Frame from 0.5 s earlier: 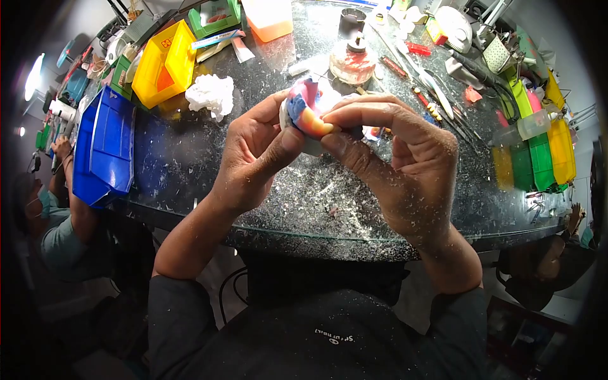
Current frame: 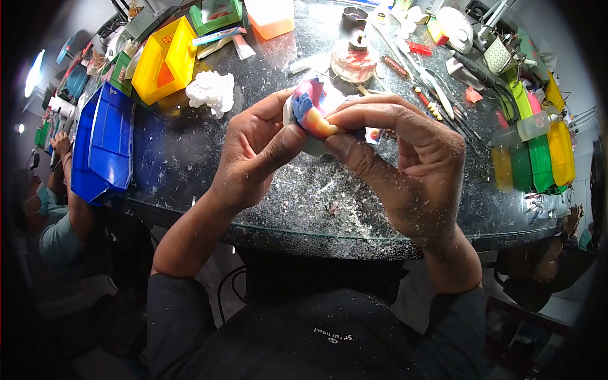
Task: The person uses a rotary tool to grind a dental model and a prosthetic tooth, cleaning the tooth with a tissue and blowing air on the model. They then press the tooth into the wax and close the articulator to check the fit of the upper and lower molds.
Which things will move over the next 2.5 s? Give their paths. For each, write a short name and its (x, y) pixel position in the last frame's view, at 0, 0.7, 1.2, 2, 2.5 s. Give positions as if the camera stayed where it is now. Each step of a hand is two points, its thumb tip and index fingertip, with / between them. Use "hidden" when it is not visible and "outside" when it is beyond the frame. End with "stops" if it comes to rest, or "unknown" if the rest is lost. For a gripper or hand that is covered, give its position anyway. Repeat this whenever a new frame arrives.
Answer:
articulator with upper and lower dental models: (314, 115) (315, 117) (323, 102) (323, 158) (325, 164)
left hand: (295, 132)/(315, 86) (240, 76)/(297, 70) (284, 30)/(315, 53) (336, 112)/(319, 148) (331, 114)/(323, 146)
right hand: (335, 150)/(333, 122) (400, 140)/(414, 61) (367, 160)/(382, 125) (348, 182)/(355, 145) (347, 188)/(360, 155)

